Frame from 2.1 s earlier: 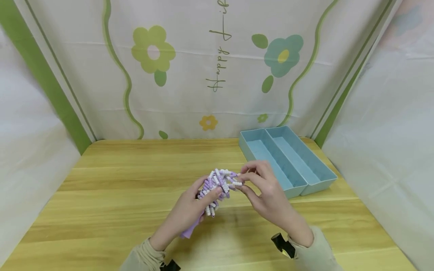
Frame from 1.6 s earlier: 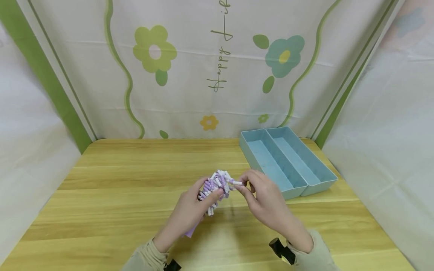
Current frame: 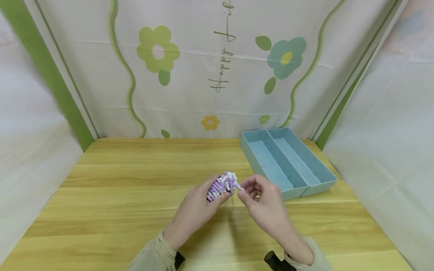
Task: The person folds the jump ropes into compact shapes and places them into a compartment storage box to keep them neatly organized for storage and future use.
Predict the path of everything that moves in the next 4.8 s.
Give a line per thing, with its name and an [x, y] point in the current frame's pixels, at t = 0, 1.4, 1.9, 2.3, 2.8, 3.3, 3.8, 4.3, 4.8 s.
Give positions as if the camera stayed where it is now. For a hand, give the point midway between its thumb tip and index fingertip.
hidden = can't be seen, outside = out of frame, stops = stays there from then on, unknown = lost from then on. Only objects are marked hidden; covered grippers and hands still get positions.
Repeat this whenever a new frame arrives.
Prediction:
purple and white beaded jump rope: [217, 192] [219, 187] [217, 185] [216, 190] [213, 189] [206, 186] [212, 191] [217, 192] [221, 195]
left hand: [225, 185] [228, 181] [227, 179] [227, 180] [221, 177] [207, 173] [210, 180] [215, 185] [219, 188]
right hand: [240, 193] [243, 189] [243, 193] [246, 190] [248, 185] [240, 190] [230, 194] [230, 195] [228, 197]

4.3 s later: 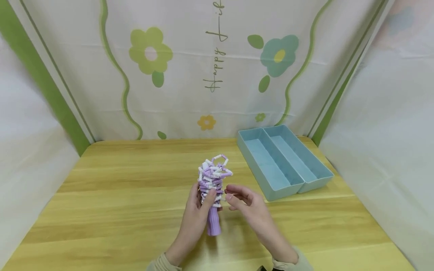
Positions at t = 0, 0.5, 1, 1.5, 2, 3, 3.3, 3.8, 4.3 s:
purple and white beaded jump rope: [212, 191] [217, 195] [217, 194] [220, 196] [222, 197] [229, 200] [232, 197] [246, 188] [260, 173]
left hand: [210, 185] [214, 187] [214, 188] [215, 189] [215, 190] [216, 191] [215, 189] [208, 187] [193, 184]
right hand: [226, 194] [223, 196] [220, 198] [222, 198] [223, 199] [225, 200] [228, 197] [243, 186] [257, 173]

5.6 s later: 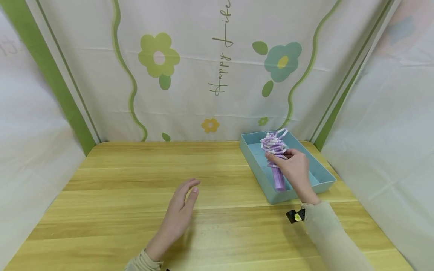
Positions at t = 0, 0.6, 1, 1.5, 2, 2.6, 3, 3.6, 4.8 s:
purple and white beaded jump rope: [275, 156] [271, 157] [268, 161] [269, 163] [268, 165] [269, 165] stops
right hand: [274, 156] [271, 158] [270, 163] [270, 167] [270, 170] [270, 171] [270, 171] [272, 171] [278, 167]

